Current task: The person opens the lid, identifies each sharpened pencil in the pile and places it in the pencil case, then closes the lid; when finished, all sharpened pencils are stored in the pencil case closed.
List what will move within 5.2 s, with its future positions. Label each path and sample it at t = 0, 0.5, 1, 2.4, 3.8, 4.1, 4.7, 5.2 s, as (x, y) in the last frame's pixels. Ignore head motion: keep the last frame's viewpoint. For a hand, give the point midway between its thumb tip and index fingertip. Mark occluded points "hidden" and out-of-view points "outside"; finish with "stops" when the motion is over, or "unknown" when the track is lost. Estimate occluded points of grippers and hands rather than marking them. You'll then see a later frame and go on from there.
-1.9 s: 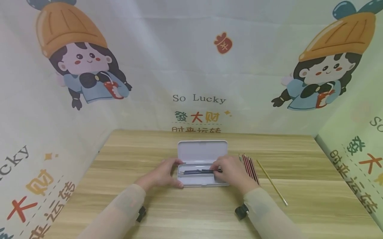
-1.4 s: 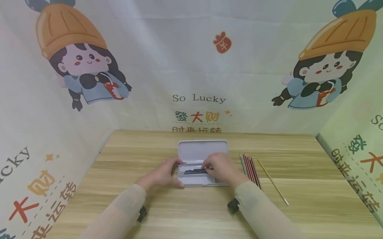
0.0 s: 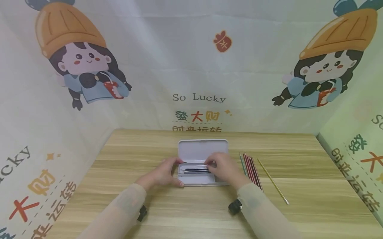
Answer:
black pencil: (256, 176) (256, 176) (256, 176) (256, 176) (258, 175) (259, 174) (252, 171) (244, 170)
right hand: (201, 163) (212, 167) (221, 168) (244, 167) (244, 166) (244, 164) (239, 164) (232, 164)

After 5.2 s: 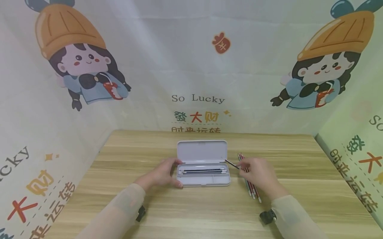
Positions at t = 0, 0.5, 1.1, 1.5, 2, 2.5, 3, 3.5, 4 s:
black pencil: (243, 171) (230, 170) (216, 169) (207, 169) (202, 171) stops
right hand: (231, 165) (220, 165) (208, 166) (199, 166) (194, 167) (201, 164) (219, 165) (230, 166) (236, 166)

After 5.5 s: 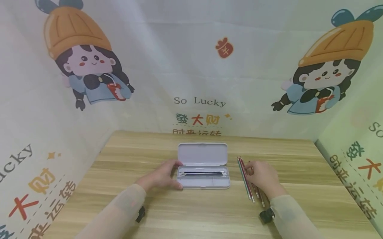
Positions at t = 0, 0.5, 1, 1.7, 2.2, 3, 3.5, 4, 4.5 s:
pink pencil: (248, 178) (249, 177) (246, 173) (246, 172) (235, 172) (211, 174) (204, 172) stops
right hand: (238, 169) (238, 168) (236, 168) (236, 168) (226, 170) (207, 170) (200, 168) (198, 169) (202, 169)

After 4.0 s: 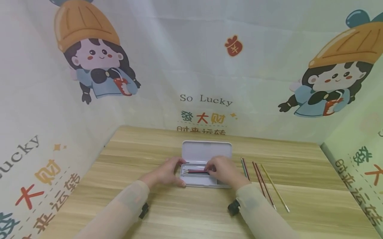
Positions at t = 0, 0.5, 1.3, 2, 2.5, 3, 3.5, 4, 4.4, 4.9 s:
teal pencil: (244, 168) (244, 168) (244, 168) (244, 168) (252, 177) (249, 176) (251, 176) (250, 173) (236, 171) (225, 172)
right hand: (202, 168) (205, 167) (232, 168) (235, 172) (236, 171) (237, 169) (239, 168) (239, 167) (230, 169) (219, 169)

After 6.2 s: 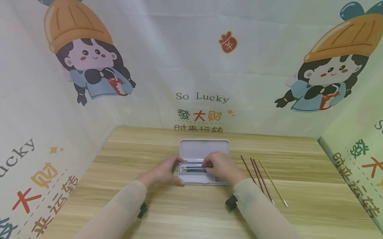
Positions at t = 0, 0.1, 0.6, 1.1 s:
right hand: (200, 164) (200, 163) (212, 143) (218, 142)

